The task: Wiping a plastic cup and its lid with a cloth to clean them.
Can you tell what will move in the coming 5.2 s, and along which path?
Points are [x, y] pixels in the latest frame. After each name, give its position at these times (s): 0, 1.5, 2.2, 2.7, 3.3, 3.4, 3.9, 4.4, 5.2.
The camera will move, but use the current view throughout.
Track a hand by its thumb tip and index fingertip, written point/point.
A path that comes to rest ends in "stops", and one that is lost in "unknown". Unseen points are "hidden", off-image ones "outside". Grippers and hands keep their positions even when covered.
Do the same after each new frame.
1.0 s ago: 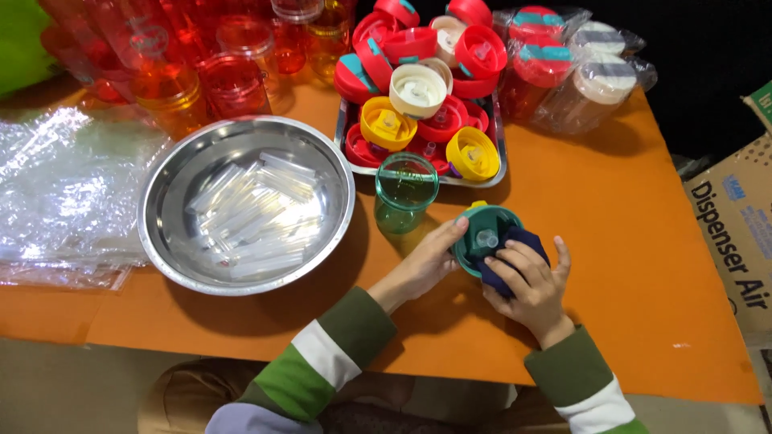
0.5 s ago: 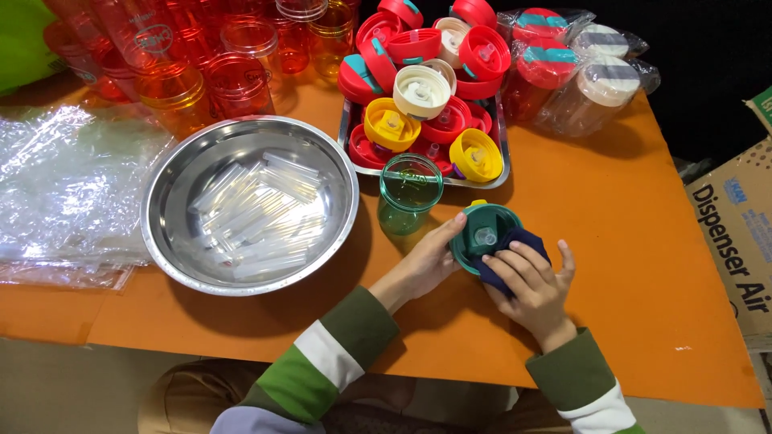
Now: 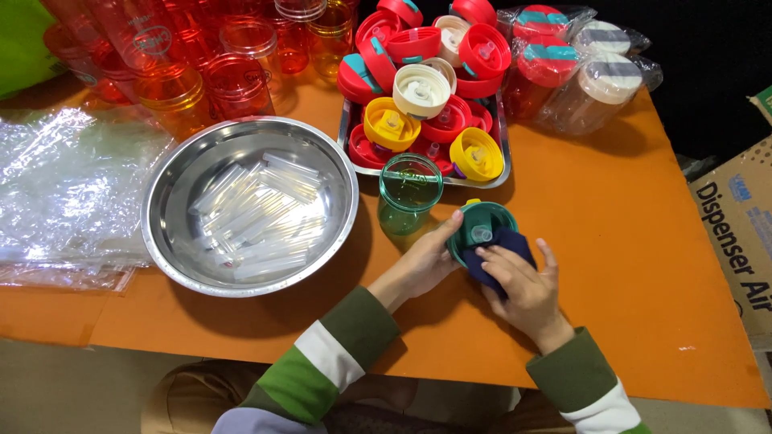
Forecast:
navy blue cloth: [501, 258] [495, 263] [486, 265] [474, 281] [474, 275] [475, 274] [472, 276] [471, 272] [490, 265]
left hand: [466, 207]/[481, 219] [476, 222]/[487, 217] [477, 198]/[467, 227] [473, 211]/[476, 228] [474, 210]/[471, 238] [473, 210]/[470, 233] [474, 209]/[455, 226] [471, 208]/[460, 224] [474, 211]/[477, 217]
right hand: [478, 276]/[477, 261] [481, 272]/[474, 259] [475, 277]/[470, 257] [465, 290]/[455, 269] [465, 287]/[458, 265] [467, 285]/[460, 262] [471, 286]/[457, 268] [475, 285]/[456, 265] [490, 274]/[474, 256]

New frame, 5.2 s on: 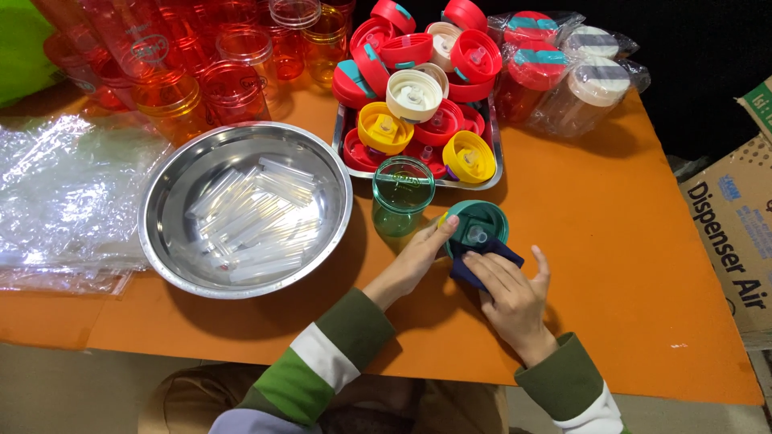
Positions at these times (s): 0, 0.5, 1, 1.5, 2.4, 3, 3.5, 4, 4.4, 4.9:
teal plastic cup lid: [476, 230] [481, 233] [484, 241] [483, 241] [474, 236] [472, 244] [468, 246] [467, 249] [472, 238] [469, 251]
navy blue cloth: [482, 264] [481, 267] [479, 274] [489, 275] [486, 268] [485, 273] [480, 274] [478, 276] [484, 269] [474, 279]
left hand: [465, 211]/[469, 217] [469, 211]/[475, 215] [468, 217]/[482, 216] [479, 199]/[477, 236] [470, 208]/[470, 225] [466, 207]/[462, 225] [468, 201]/[463, 220] [469, 201]/[454, 229] [476, 214]/[471, 222] [466, 211]/[463, 230]
right hand: [482, 274]/[466, 255] [474, 277]/[460, 258] [475, 284]/[462, 265] [485, 288]/[473, 267] [481, 281]/[471, 258] [477, 286]/[471, 265] [477, 287]/[470, 266] [473, 284]/[468, 271] [474, 276]/[470, 260] [464, 288]/[460, 270]

